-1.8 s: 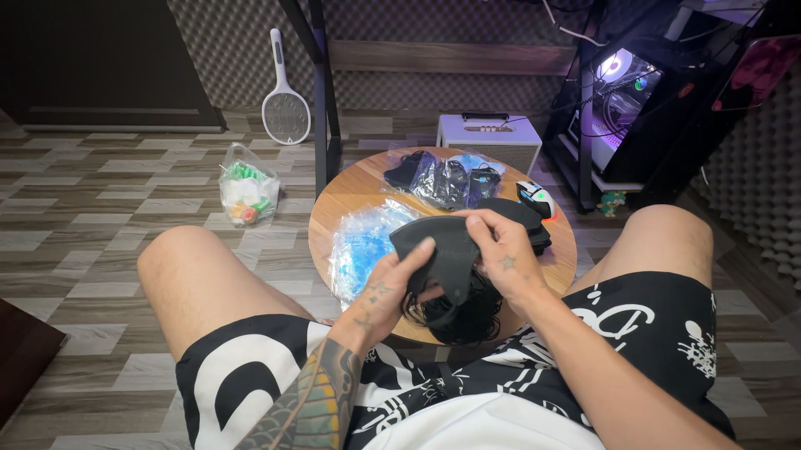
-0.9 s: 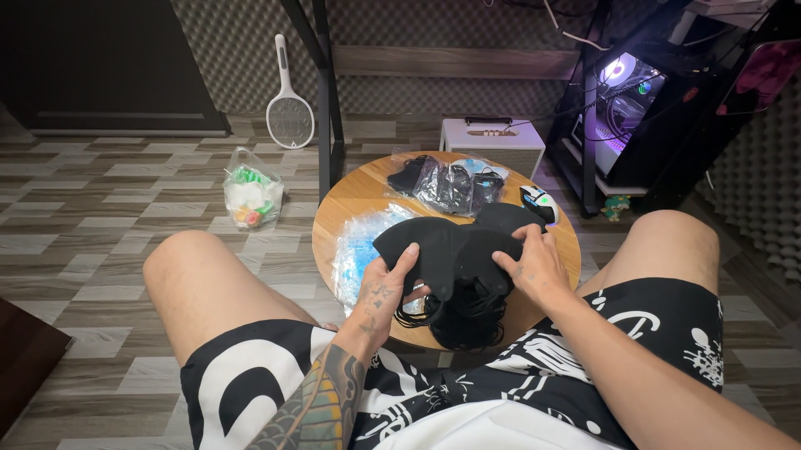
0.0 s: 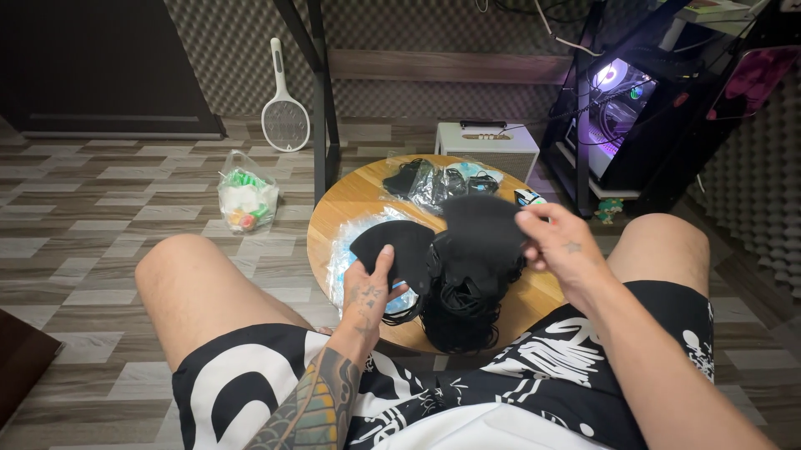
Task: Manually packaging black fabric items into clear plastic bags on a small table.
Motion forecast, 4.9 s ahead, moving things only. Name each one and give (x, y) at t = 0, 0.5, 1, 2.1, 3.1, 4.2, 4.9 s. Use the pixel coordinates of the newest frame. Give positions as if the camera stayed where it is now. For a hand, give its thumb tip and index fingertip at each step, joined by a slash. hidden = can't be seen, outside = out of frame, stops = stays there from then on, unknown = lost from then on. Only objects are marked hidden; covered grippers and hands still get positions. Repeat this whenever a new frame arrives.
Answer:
stack of black fabric masks: (396, 252) (411, 261) (431, 261) (428, 256) (411, 252) (431, 262) (445, 261)
black fabric mask: (482, 230) (435, 259) (438, 261) hidden hidden hidden hidden
black fabric mask: hidden hidden hidden hidden (485, 251) (436, 259) hidden
left hand: (392, 244)/(397, 259) (435, 253)/(440, 260) (424, 237)/(441, 261) (426, 242)/(427, 257) (411, 244)/(413, 259) (395, 217)/(425, 236) (401, 235)/(409, 231)
right hand: (520, 217)/(522, 213) (464, 242)/(470, 235) (461, 230)/(461, 233) (469, 222)/(465, 226) (514, 240)/(526, 234) (466, 243)/(469, 244) (470, 231)/(457, 233)

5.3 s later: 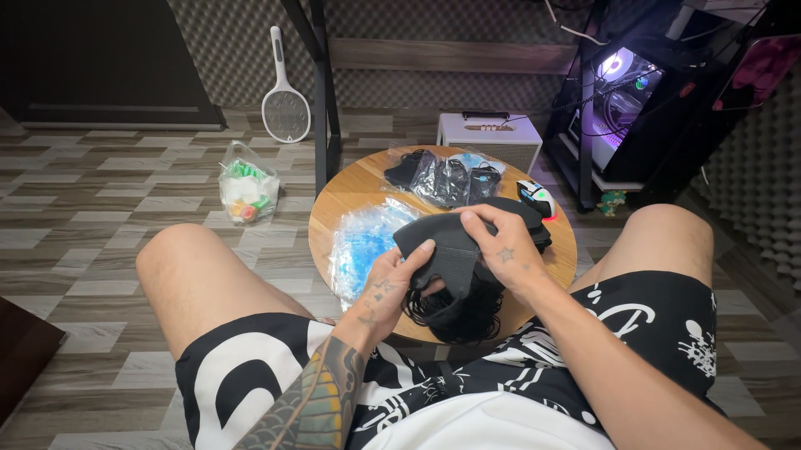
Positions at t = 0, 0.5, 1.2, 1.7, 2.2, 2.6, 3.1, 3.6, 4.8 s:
stack of black fabric masks: (442, 250) (422, 243) (418, 242) (393, 237) (418, 252) (436, 253) (432, 247) (421, 244) (399, 241)
black fabric mask: hidden (483, 249) (488, 244) (459, 233) (436, 247) (441, 252) hidden hidden hidden
black fabric mask: hidden hidden hidden hidden hidden hidden hidden (484, 247) (439, 251)
left hand: (436, 241)/(438, 245) (417, 236)/(416, 245) (413, 236)/(412, 246) (405, 235)/(403, 246) (431, 237)/(433, 246) (421, 228)/(431, 236) (434, 240)/(432, 247) (426, 240)/(424, 251) (423, 239)/(418, 248)
right hand: (464, 213)/(451, 213) (496, 243)/(513, 231) (516, 238)/(531, 233) (503, 209)/(507, 210) (469, 226)/(476, 221) (469, 226)/(474, 238) (472, 215)/(471, 222) (497, 250)/(518, 231) (473, 230)/(478, 222)

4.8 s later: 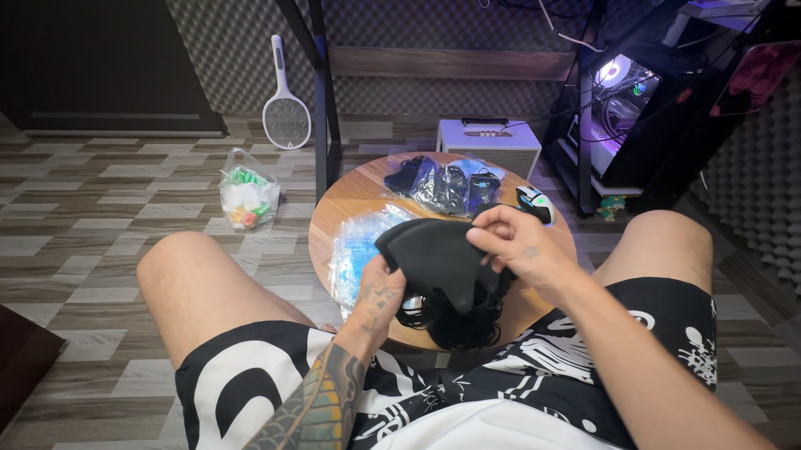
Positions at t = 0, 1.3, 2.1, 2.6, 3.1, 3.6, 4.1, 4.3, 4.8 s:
stack of black fabric masks: (398, 246) (430, 251) (419, 248) (412, 249) (414, 261) (437, 259) (440, 258) (451, 248) (448, 246)
black fabric mask: hidden hidden (480, 249) (491, 243) (432, 256) (441, 256) hidden hidden hidden
left hand: (422, 244)/(417, 253) (430, 247)/(424, 247) (419, 249)/(414, 250) (412, 249)/(407, 250) (433, 252)/(427, 248) (417, 215)/(437, 235) (438, 234)/(443, 241) (411, 219)/(416, 217) (405, 204)/(416, 197)
right hand: (471, 235)/(477, 227) (478, 223)/(484, 224) (504, 252)/(524, 238) (527, 231)/(529, 224) (461, 238)/(462, 229) (466, 238)/(474, 231) (455, 229)/(455, 221) (471, 222)/(465, 215) (475, 220)/(464, 214)

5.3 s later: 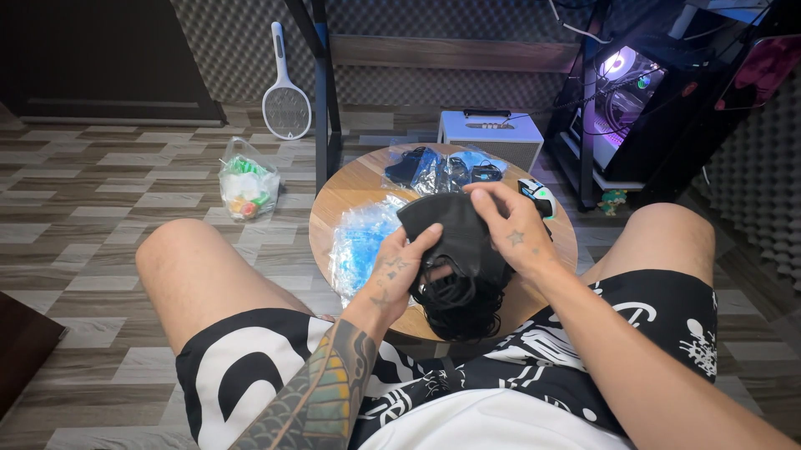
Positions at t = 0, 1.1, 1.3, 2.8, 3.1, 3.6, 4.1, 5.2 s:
stack of black fabric masks: (448, 233) (417, 241) (407, 241) (436, 243) (426, 231) (412, 237) (404, 239) (438, 247)
black fabric mask: hidden (486, 248) (498, 232) (439, 240) hidden hidden hidden hidden
black fabric mask: hidden hidden hidden hidden hidden (480, 246) (491, 234) (442, 245)
left hand: (442, 225)/(441, 223) (414, 238)/(412, 239) (401, 236)/(396, 239) (438, 240)/(432, 234) (425, 233)/(419, 233) (410, 239)/(404, 238) (403, 240)/(392, 238) (436, 224)/(432, 225)
right hand: (472, 193)/(466, 190) (512, 230)/(513, 228) (532, 213)/(530, 211) (460, 219)/(463, 206) (471, 213)/(476, 215) (497, 248)/(511, 231) (524, 225)/(530, 221) (468, 221)/(475, 212)

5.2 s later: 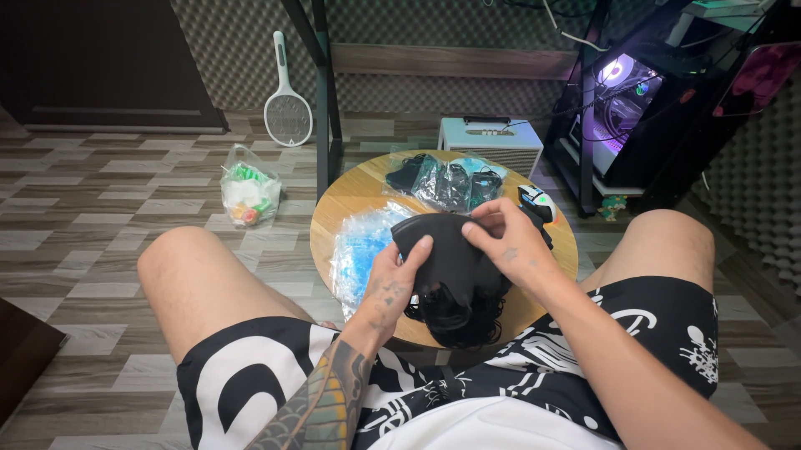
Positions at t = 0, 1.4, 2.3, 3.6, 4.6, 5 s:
stack of black fabric masks: (438, 254) (481, 242) (531, 236) (527, 240) (520, 220) (513, 242)
clear plastic bag: hidden hidden (378, 258) (375, 257) (448, 162) (449, 202)
left hand: (435, 231)/(431, 231) (481, 216)/(467, 207) (368, 285)/(335, 279) (343, 276)/(330, 280) (419, 160)/(413, 154) (429, 181)/(428, 150)
right hand: (467, 227)/(475, 218) (506, 197)/(504, 191) (537, 221)/(550, 241) (532, 229)/(543, 249) (530, 204)/(522, 216) (501, 233)/(512, 241)

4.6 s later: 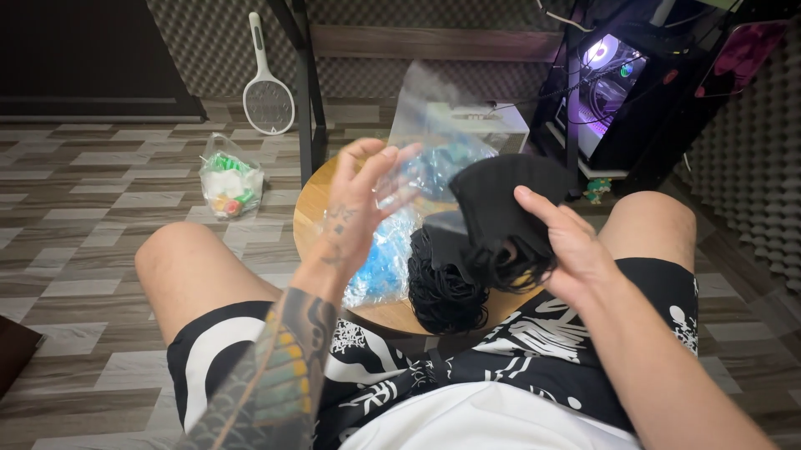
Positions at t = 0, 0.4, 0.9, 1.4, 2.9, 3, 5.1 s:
stack of black fabric masks: (506, 209) (499, 231) (526, 157) (501, 202) (494, 153) (539, 151) hidden
clear plastic bag: (432, 150) (434, 191) (454, 218) (449, 237) (491, 137) (532, 131) hidden
left hand: (401, 149)/(395, 142) (413, 170)/(411, 138) (446, 180)/(458, 147) (466, 203)/(479, 157) (474, 126)/(428, 129) (504, 120)/(464, 124) (399, 243)/(395, 241)
right hand: (516, 192)/(508, 205) (487, 222)/(498, 229) (521, 157)/(509, 147) (485, 207)/(479, 210) (623, 199)/(566, 212) (629, 216)/(555, 211) unknown

